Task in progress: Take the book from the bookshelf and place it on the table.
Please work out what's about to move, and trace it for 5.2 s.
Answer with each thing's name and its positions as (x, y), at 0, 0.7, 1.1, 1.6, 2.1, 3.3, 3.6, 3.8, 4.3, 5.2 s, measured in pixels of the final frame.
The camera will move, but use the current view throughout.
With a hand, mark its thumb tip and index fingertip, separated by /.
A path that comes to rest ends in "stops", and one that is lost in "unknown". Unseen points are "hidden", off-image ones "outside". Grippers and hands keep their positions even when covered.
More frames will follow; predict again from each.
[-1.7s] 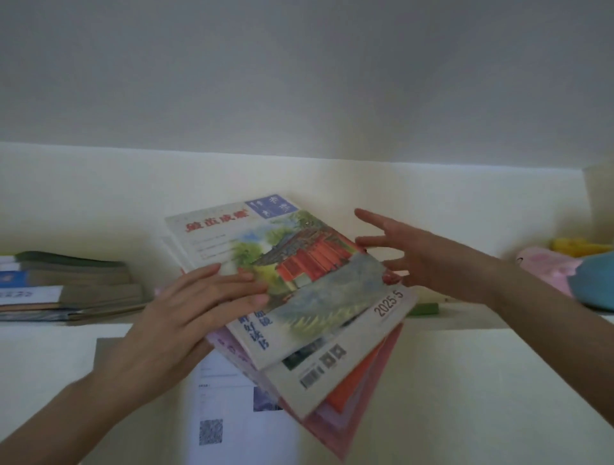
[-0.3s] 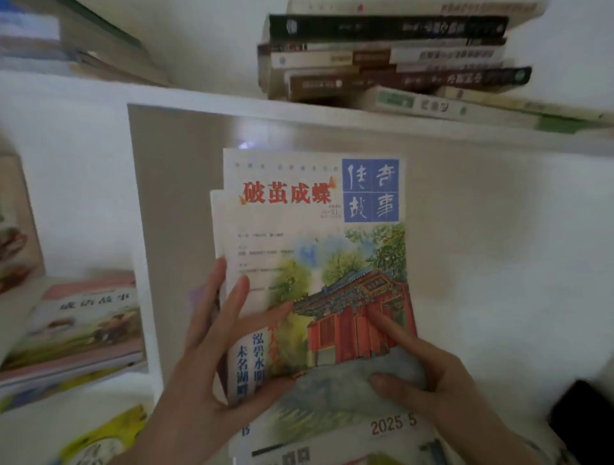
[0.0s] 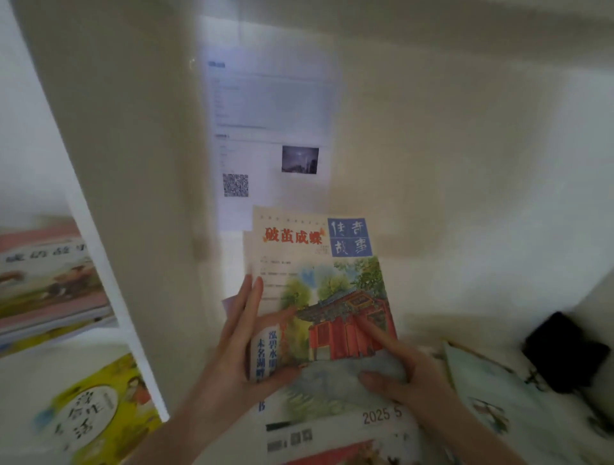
stack of magazines with red pavilion cover: (326, 331) (328, 393) (352, 340) stops
stack of books with cream cover and red lettering: outside outside outside outside outside outside hidden outside outside (355, 356)
left hand: (301, 371)/(258, 278) (317, 414)/(295, 353) (306, 356)/(283, 310) (377, 161)/(313, 21) unknown
right hand: (353, 382)/(355, 318) (347, 448)/(348, 401) (346, 391)/(359, 346) (423, 192)/(468, 99) outside unknown

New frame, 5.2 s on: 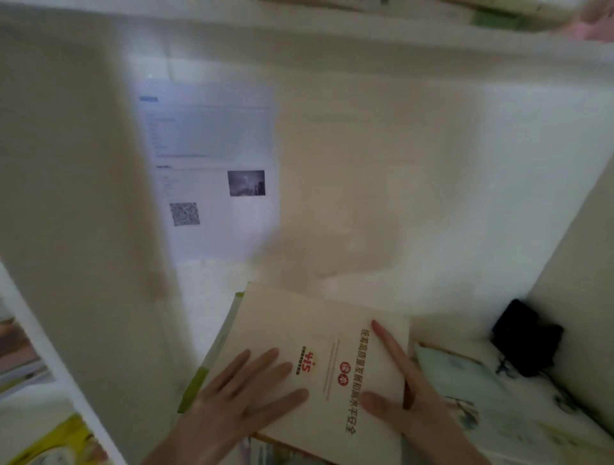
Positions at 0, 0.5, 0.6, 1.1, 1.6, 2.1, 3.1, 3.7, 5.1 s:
stack of books with cream cover and red lettering: (312, 374) (318, 438) (316, 445) (305, 394) stops
stack of books with white and orange cover: (480, 13) (480, 13) (480, 13) (480, 13) (480, 13) (480, 13) outside outside (391, 112)
left hand: (264, 386)/(295, 376) outside/(305, 451) outside (305, 400)/(312, 365) (198, 200)/(201, 105) (366, 16)/outside outside (259, 20)/outside (397, 61)/outside
right hand: (356, 403)/(372, 327) (347, 461)/(354, 400) outside/(355, 411) (331, 400)/(345, 327) (282, 235)/(297, 108) (370, 24)/outside (426, 20)/outside (433, 7)/outside (523, 77)/outside

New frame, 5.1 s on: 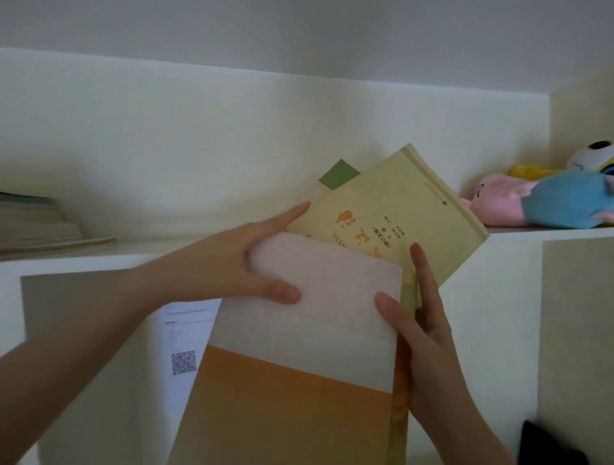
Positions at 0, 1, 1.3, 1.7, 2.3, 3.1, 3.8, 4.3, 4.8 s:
stack of books with white and orange cover: (317, 321) outside outside outside outside outside stops
stack of large yellow and blue workbooks: (29, 208) (29, 208) (29, 208) (29, 208) (29, 208) (29, 208) (29, 208) (29, 208) outside
left hand: (310, 306)/(315, 204) outside/(362, 430) outside outside outside (269, 431)/(253, 370) outside outside outside
right hand: (379, 302)/(411, 241) outside/(445, 430) outside outside outside (294, 432)/(310, 369) outside outside outside

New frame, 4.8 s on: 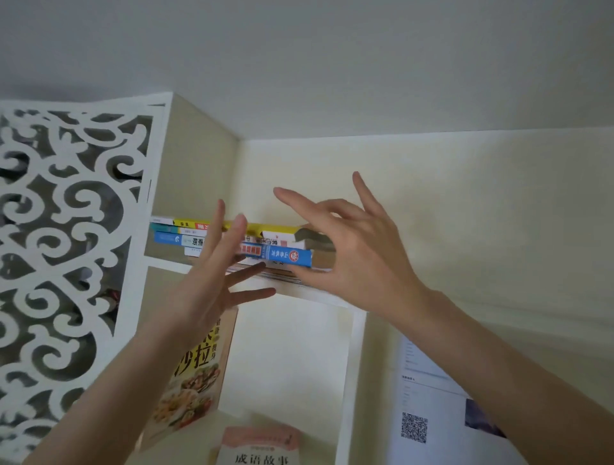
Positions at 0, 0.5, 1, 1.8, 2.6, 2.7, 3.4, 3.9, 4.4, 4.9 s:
stack of large yellow and blue workbooks: (245, 242) (272, 281) (262, 335) (296, 445) outside outside outside outside outside outside
left hand: (247, 214)/(234, 201) (270, 318)/(239, 244) (204, 421)/(207, 292) outside/(232, 393) outside outside outside outside outside outside
right hand: (289, 261)/(282, 191) (271, 372)/(251, 301) (324, 312)/(310, 229) outside/(386, 345) outside outside outside outside outside outside

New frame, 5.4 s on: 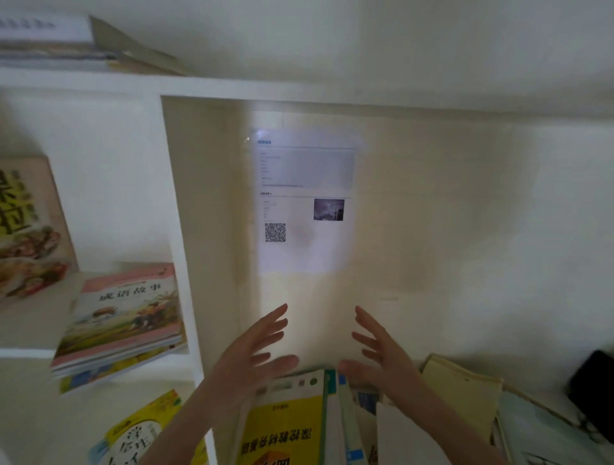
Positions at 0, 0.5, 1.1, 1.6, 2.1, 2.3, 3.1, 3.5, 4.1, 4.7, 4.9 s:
stack of books with sunset bridge and QR code cover: (77, 46) (77, 46) outside outside outside (127, 99) (608, 322) (570, 363) (518, 402) (497, 377) (308, 435)
left hand: (303, 367)/(291, 303) (109, 124)/(64, 15) (106, 66)/(100, 28) unknown
right hand: (338, 369)/(353, 305) (228, 156)/(230, 75) (187, 123)/(191, 54) (93, 71)/outside (122, 57)/outside (173, 142)/outside (510, 397)/(529, 289) (502, 408)/(523, 349) outside/(489, 411) (418, 432)/(421, 380) (360, 417)/(370, 358)

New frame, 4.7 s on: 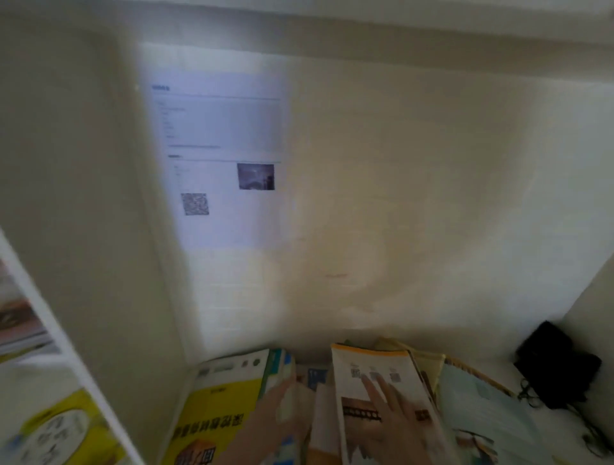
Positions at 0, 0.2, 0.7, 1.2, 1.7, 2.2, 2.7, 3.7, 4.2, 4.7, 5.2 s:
stack of books with sunset bridge and QR code cover: (379, 407) (395, 375) stops
stack of storybooks with pink illustrated cover: (19, 321) (19, 321) (19, 321) (19, 311) outside outside outside hidden hidden (267, 403) (258, 413)
pair of small yellow and blue books: (62, 436) (62, 436) (62, 436) (62, 436) (62, 436) (62, 436) (62, 436) (62, 436) (62, 436) (71, 434) (23, 463)
left hand: (319, 409)/(297, 366) (221, 423)/(212, 368) outside outside outside outside outside outside/(147, 435) outside (73, 461)/(47, 445) outside
right hand: (347, 419)/(361, 361) (270, 416)/(306, 341) (48, 446)/(116, 344) (56, 404)/(108, 336) outside/(19, 360) outside/(67, 410) outside/(181, 420) unknown

